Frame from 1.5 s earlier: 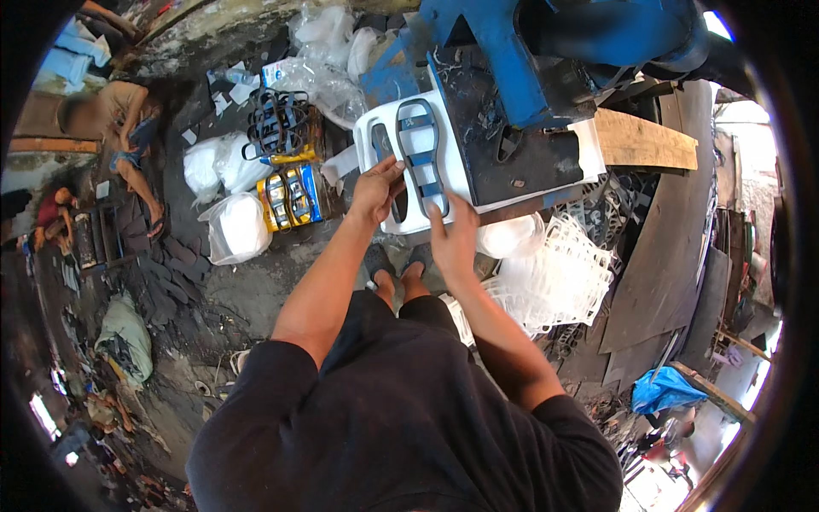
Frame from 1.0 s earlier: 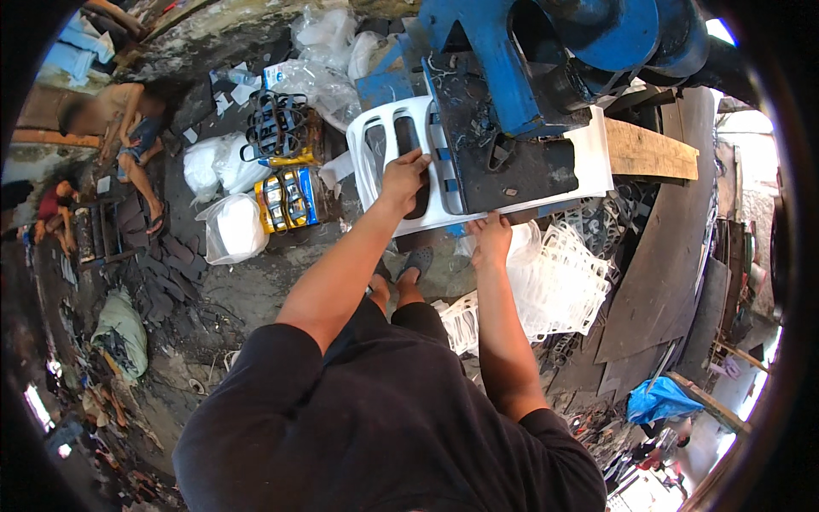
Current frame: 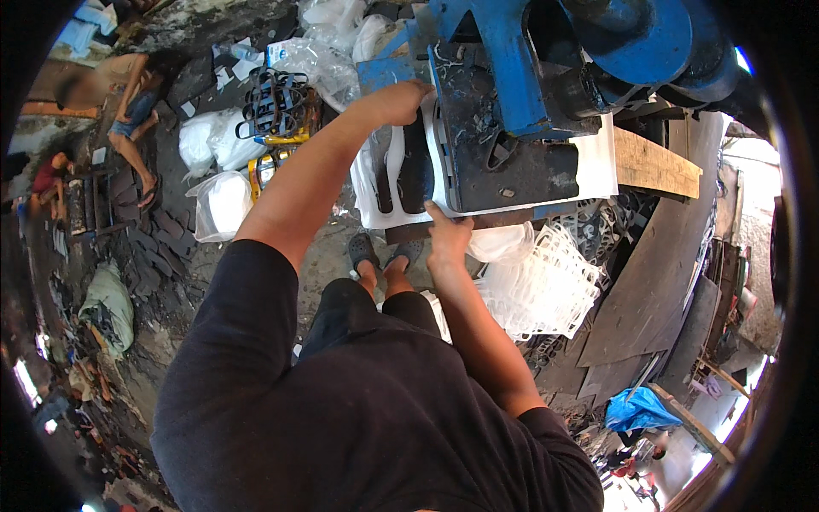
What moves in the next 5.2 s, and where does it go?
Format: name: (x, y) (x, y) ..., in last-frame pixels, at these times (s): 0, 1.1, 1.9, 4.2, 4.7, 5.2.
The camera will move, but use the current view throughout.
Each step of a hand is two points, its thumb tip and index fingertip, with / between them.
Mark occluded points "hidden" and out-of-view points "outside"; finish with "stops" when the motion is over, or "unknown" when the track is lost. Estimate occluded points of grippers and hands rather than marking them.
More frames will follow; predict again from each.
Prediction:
white foam sheet stack with sole-shaped holes: (442, 198) (441, 197) (442, 198) (652, 198) (652, 198) (413, 148)
left hand: (414, 108)/(429, 87) (437, 97)/(432, 91) (423, 121)/(427, 129) unknown
right hand: (434, 205)/(453, 204) (450, 213)/(471, 209) (489, 205)/(480, 208) unknown

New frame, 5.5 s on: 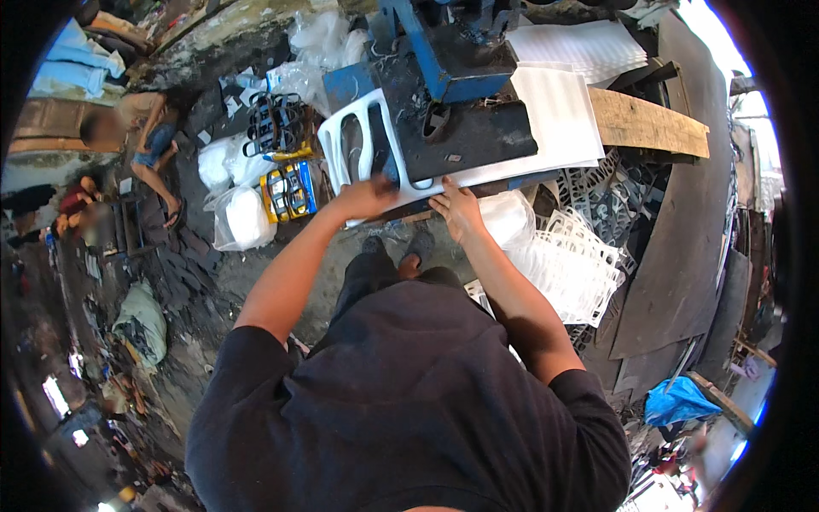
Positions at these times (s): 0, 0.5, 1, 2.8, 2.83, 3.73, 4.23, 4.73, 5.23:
blue sole-shaped metal cutting die: hidden (391, 147) (358, 159) (449, 247) (447, 247) (473, 240) (484, 220) (389, 156) (383, 136)
white foam sheet stack with sole-shaped holes: (448, 177) (446, 183) (428, 168) (428, 168) (428, 168) (428, 168) (401, 153) (394, 153) (434, 157)
white foam sole cutouts: hidden (390, 158) hidden (506, 220) stops
left hand: (396, 183)/(384, 181) (385, 133)/(384, 142) (339, 133)/(367, 150) (459, 264)/(465, 216) (457, 265)/(462, 218) (496, 262)/(466, 211) (380, 138)/(377, 135) (362, 159)/(370, 155) (364, 158)/(370, 157)
right hand: (448, 177)/(443, 180) (438, 181)/(434, 180) (401, 199)/(407, 212) (518, 225)/(533, 224) (519, 222)/(533, 222) (494, 250)/(459, 254) (510, 239)/(484, 207) (369, 212)/(398, 169) (364, 180)/(385, 147)

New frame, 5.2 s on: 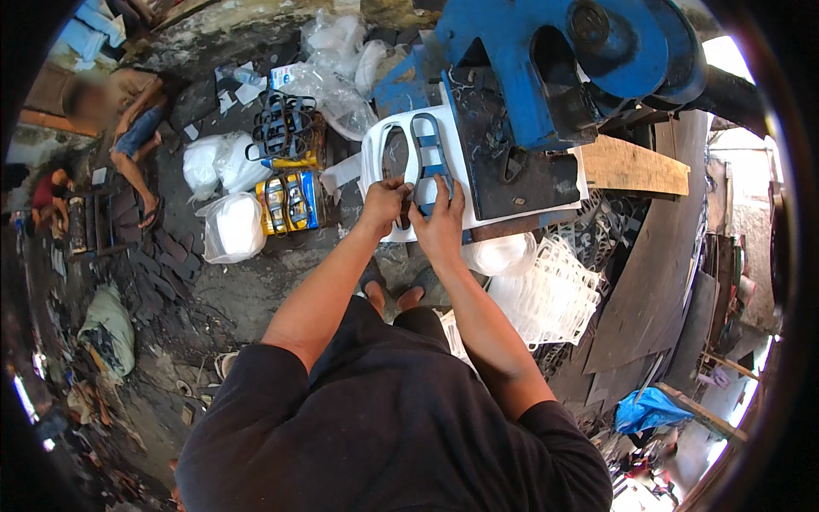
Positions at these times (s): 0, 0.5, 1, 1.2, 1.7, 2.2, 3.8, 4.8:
blue sole-shaped metal cutting die: (431, 163) (431, 170) (460, 180) (454, 180) (454, 185) (456, 187) hidden hidden
white foam sheet stack with sole-shaped holes: (461, 186) (460, 196) (462, 222) (454, 218) (446, 215) (448, 216) (437, 180) (433, 174)
black press lever arm: (732, 100) (732, 100) (732, 100) (732, 100) (732, 100) hidden hidden (720, 217)
left hand: (410, 183)/(414, 182) (410, 181)/(410, 178) (442, 165)/(437, 163) (434, 103)/(430, 97) (439, 111)/(437, 110) (443, 112)/(443, 108) (448, 91)/(477, 113) (400, 142)/(397, 143)
right hand: (414, 207)/(442, 177) (467, 226)/(472, 231) (502, 220)/(496, 217) (470, 223)/(468, 214) (468, 222)/(469, 208) (467, 231)/(495, 223) (515, 206)/(511, 200) (738, 266)/(738, 274)

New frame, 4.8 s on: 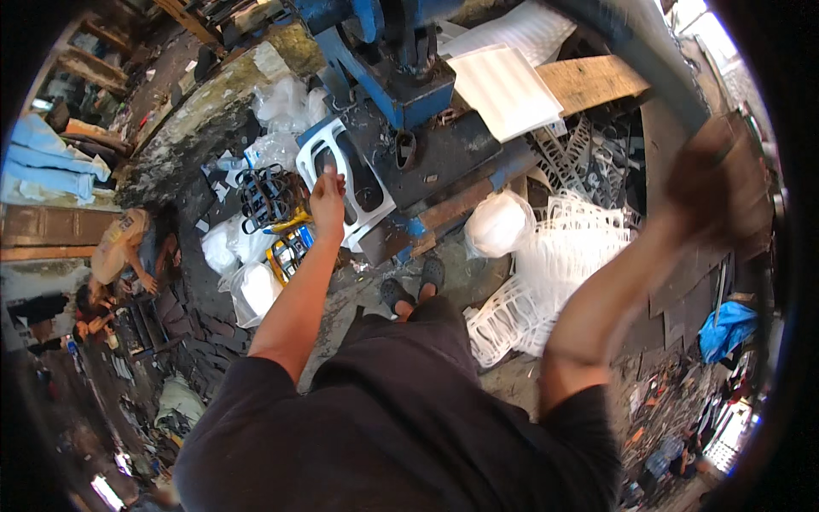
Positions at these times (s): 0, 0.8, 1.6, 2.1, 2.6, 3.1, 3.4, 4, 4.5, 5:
blue sole-shaped metal cutting die: hidden hidden (389, 196) (349, 201) (370, 185) (371, 185) (373, 184) (375, 180) (454, 242) (496, 248)
white foam sheet stack with sole-shaped holes: (371, 186) (381, 187) (441, 212) (427, 222) (425, 212) (431, 211) (437, 210) (427, 200) stops
white foam sole cutouts: hidden hidden hidden hidden (377, 193) (378, 191) (379, 191) (378, 172) (465, 216) (507, 222)
black press lever arm: (640, 58) hidden hidden outside stops
left hand: (329, 172)/(336, 172) (398, 216)/(389, 204) (378, 179)/(372, 176) (324, 170)/(352, 168) (331, 157)/(358, 152) (356, 156)/(365, 149) (356, 150)/(368, 150) (409, 218)/(356, 154) (455, 262)/(450, 213) (499, 266)/(495, 230)
right hand: (715, 109)/(727, 122) (671, 71)/(692, 74) (447, 201)/(445, 210) (430, 210)/(433, 227) (344, 154)/(359, 135) (357, 152)/(363, 133) (367, 150)/(373, 132) (376, 178)/(376, 141) (454, 246)/(464, 220) (530, 219)/(538, 208)

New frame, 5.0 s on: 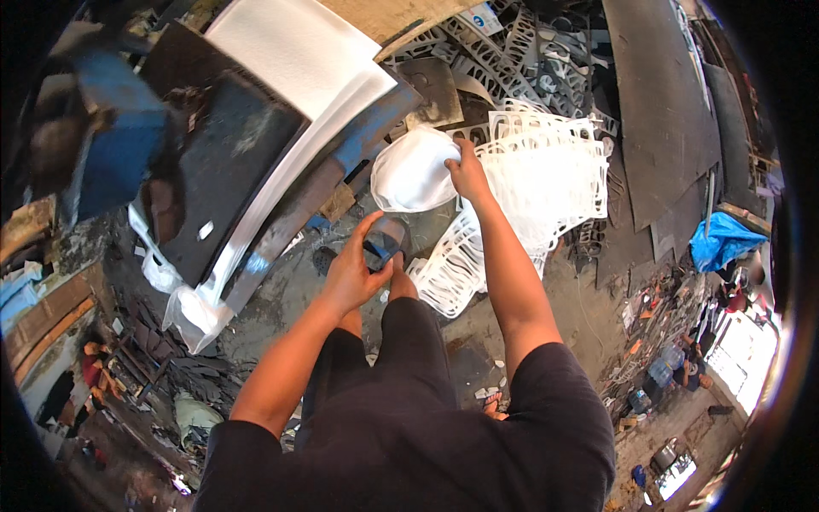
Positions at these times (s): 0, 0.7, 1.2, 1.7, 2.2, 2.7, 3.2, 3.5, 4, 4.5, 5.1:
blue sole-shaped metal cutting die: (383, 241) (347, 241) (362, 258) (230, 333) (158, 259) (186, 209) (202, 209) (217, 188) (231, 181) (225, 184) hidden
white foam sheet stack with sole-shaped holes: (288, 173) (288, 173) (264, 191) (292, 160) (286, 173) (286, 181) (296, 182) (302, 199) (301, 204) (299, 194) (292, 196)
white foam sole cutouts: (416, 170) (401, 187) stops
left hand: (393, 265)/(376, 214) (374, 239)/(330, 219) (192, 215)/(197, 204) (218, 181)/(228, 175) (193, 224)/(195, 207) (189, 224)/(195, 210) (189, 223)/(192, 208) (200, 197)/(205, 185) (176, 145)/(180, 134) (174, 173)/(173, 141) (172, 161)/(170, 141)
right hand: (448, 160)/(458, 141) (407, 236)/(399, 265) (371, 251)/(371, 216) (227, 365)/(237, 299) (186, 297)/(166, 258) (201, 250)/(183, 221) (269, 234)/(277, 233) (281, 209)/(282, 204) (264, 235)/(259, 217) (269, 221)/(268, 200) (259, 252)/(271, 215)

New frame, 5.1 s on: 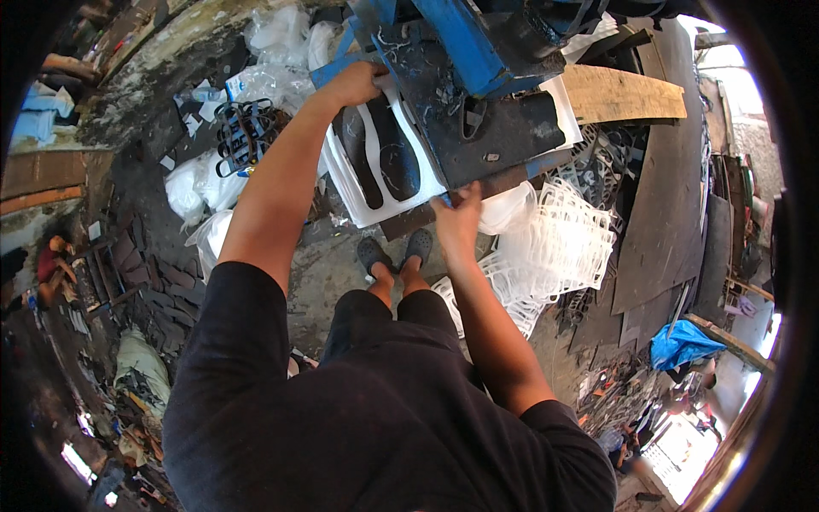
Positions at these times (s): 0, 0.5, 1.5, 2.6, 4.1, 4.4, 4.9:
blue sole-shaped metal cutting die: hidden hidden hidden hidden (430, 185) (418, 181) (394, 159)
white foam sheet stack with sole-shaped holes: (429, 177) (427, 176) (426, 166) (414, 149) (464, 185) (480, 176) (470, 180)
left hand: (383, 87)/(385, 71) (391, 78)/(388, 75) (383, 85)/(391, 98) (384, 78)/(411, 91) (408, 188)/(395, 182) (405, 157)/(390, 151) (388, 137)/(371, 152)
right hand: (434, 200)/(459, 179) (438, 188)/(456, 177) (485, 172)/(480, 168) (750, 153)/(750, 152) (532, 196)/(535, 190) (450, 210)/(460, 184) (437, 230)/(441, 186)

